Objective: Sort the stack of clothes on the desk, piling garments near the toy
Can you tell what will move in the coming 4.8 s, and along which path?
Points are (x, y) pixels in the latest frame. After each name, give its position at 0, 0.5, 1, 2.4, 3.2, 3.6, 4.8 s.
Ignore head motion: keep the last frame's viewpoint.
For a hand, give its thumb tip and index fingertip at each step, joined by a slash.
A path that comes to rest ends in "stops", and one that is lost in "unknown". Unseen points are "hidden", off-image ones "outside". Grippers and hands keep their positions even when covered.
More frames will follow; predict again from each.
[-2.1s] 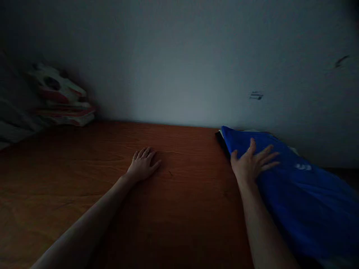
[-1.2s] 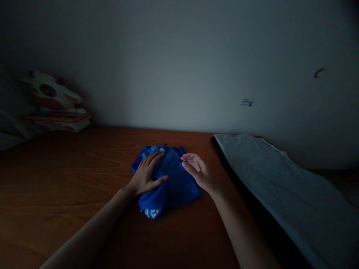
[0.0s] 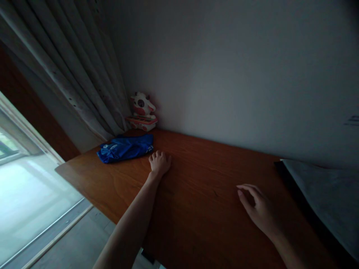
gray garment: (328, 198) (328, 198) hidden (205, 167) (170, 147) stops
black garment with white logo: hidden hidden hidden (332, 206) (332, 206) outside outside
left hand: (171, 157)/(166, 156) (206, 179)/(209, 178) (207, 179)/(209, 176) (188, 165)/(188, 155) (204, 173)/(206, 169) (219, 187)/(222, 189) (226, 194)/(222, 169)
right hand: (240, 192)/(238, 188) (356, 222)/outside unknown

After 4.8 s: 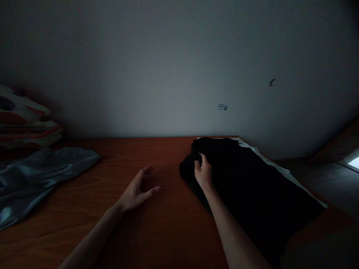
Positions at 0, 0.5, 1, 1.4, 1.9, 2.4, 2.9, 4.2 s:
black garment with white logo: (247, 191) (213, 191) (156, 180) (152, 188) (127, 178) outside (16, 174) (16, 174)
black garment with small emblem: hidden hidden (171, 170) (171, 170) (171, 170) (171, 170) (171, 170) (266, 192)
left hand: (157, 187)/(152, 166) (148, 180)/(151, 175) unknown
right hand: (192, 160)/(191, 157) (174, 166)/(168, 165) (171, 188)/(176, 167) (166, 174)/(165, 172) (163, 179)/(166, 170) (204, 163)/(204, 164) (196, 163)/(198, 165) (213, 176)/(210, 174)

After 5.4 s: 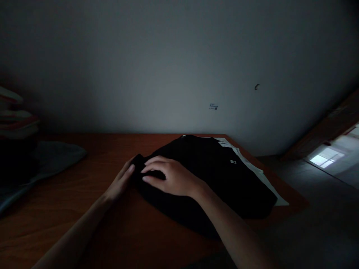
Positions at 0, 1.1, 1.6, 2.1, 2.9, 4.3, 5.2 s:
black garment with small emblem: (188, 187) (178, 183) (149, 177) (129, 172) outside (33, 150) (33, 150)
black shirt with white trim: (247, 183) (247, 183) (247, 183) (247, 183) (247, 183) (247, 183) (222, 169)
left hand: (138, 166)/(139, 157) (144, 168)/(147, 164) unknown
right hand: (146, 178)/(143, 171) (200, 155)/(198, 155) (213, 168)/(214, 165) (186, 164)/(189, 158) (165, 171)/(166, 167) (172, 184)/(170, 181) (241, 167)/(246, 166)

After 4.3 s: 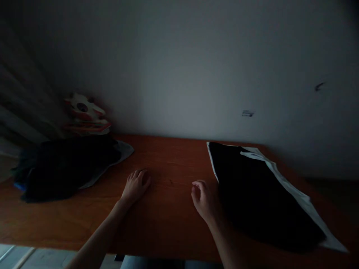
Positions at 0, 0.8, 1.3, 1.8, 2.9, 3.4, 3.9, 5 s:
black shirt with white trim: (261, 196) (246, 186) (215, 179) (201, 180) (180, 181) (121, 144) (65, 165) (65, 165)
white printed T-shirt: (306, 203) (306, 203) (306, 203) (306, 203) (306, 203) (306, 203) (306, 203) (193, 193)
left hand: (148, 178)/(147, 172) (157, 187)/(157, 182) (175, 168)/(183, 173) unknown
right hand: (194, 189)/(192, 185) (274, 188)/(283, 188) (205, 185)/(203, 175) (232, 186)/(245, 181) (214, 187)/(216, 182) unknown

